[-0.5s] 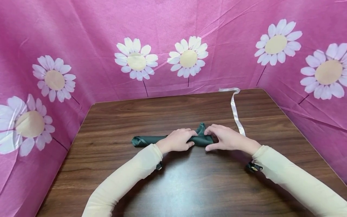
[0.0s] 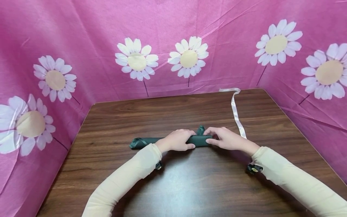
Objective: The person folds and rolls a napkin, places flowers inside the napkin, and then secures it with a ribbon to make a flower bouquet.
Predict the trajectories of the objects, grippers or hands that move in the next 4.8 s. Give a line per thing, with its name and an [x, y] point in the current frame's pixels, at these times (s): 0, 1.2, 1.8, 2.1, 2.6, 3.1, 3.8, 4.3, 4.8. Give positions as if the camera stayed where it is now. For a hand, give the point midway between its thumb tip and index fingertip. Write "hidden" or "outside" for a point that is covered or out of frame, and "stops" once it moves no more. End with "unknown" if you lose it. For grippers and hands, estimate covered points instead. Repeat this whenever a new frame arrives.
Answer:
rolled dark green napkin: [171, 142] [168, 139] [166, 137] [166, 136] [165, 138] [165, 137] [165, 139] [166, 138] [172, 137]
left hand: [200, 143] [200, 143] [198, 139] [197, 139] [197, 140] [197, 140] [159, 149] [158, 146] [164, 140]
right hand: [209, 140] [207, 141] [207, 136] [206, 135] [203, 133] [203, 135] [184, 131] [183, 136] [186, 138]

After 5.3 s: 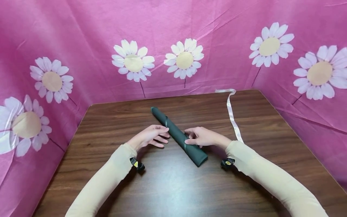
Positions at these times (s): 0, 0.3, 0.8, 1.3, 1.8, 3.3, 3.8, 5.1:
white satin ribbon: [231, 116] [231, 116] [231, 116] [231, 116] [231, 116] [230, 116] [230, 116] [202, 104]
left hand: [172, 132] [178, 128] [180, 128] [179, 129] [179, 129] [179, 130] [179, 130] [185, 111]
right hand: [188, 138] [189, 140] [187, 140] [184, 140] [186, 140] [235, 117] [235, 118] [205, 106]

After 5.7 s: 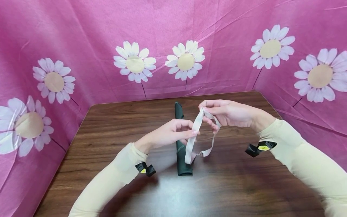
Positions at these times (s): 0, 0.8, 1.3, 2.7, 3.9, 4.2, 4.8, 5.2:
white satin ribbon: [201, 113] [191, 120] [187, 118] [184, 103] [183, 104] [183, 105] [183, 108] [184, 109]
left hand: [201, 136] [184, 130] [172, 124] [168, 105] [169, 109] [169, 112] [170, 116] [168, 115]
right hand: [207, 113] [207, 123] [210, 122] [208, 102] [193, 108] [193, 109] [194, 114] [197, 115]

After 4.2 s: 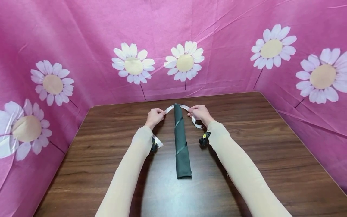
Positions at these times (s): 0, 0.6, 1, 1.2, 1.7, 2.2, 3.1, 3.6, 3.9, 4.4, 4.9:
white satin ribbon: [182, 106] [182, 109] [183, 111] [183, 111] [184, 114] [185, 120] [186, 134] [186, 135] [187, 139] [182, 142] [182, 142]
left hand: [168, 113] [170, 118] [167, 116] [165, 117] [163, 120] [162, 125] [149, 142] [138, 147] [131, 149] [123, 150] [122, 148]
right hand: [192, 111] [193, 115] [197, 116] [198, 116] [201, 117] [204, 121] [219, 136] [232, 141] [237, 141] [243, 142] [246, 143]

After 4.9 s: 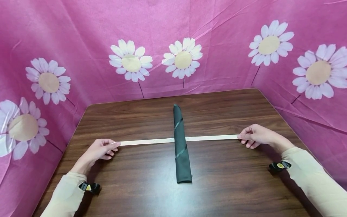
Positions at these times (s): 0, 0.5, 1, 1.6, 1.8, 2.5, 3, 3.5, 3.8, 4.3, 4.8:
left hand: [121, 146] [121, 142] [125, 136] [138, 128] [142, 127] [153, 121] [165, 118] [175, 116] stops
right hand: [243, 139] [244, 133] [239, 126] [234, 123] [229, 121] [214, 120] [199, 114] [191, 113] [188, 116] [183, 120] [184, 122]

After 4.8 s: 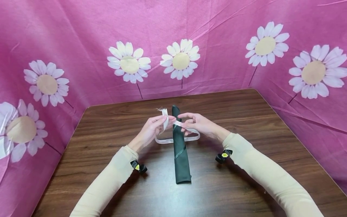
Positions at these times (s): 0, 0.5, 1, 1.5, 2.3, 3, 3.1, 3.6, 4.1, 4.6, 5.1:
white satin ribbon: [179, 140] [179, 140] [179, 140] [179, 138] [179, 139] [180, 140] [180, 140] [180, 140] [179, 135] stops
left hand: [174, 118] [174, 119] [173, 120] [177, 129] [181, 132] [184, 135] [183, 135] [183, 134] [179, 126] [174, 122] [171, 122]
right hand: [183, 123] [182, 125] [182, 126] [183, 123] [185, 126] [188, 132] [188, 133] [189, 132] [189, 130] [191, 129] [192, 127]

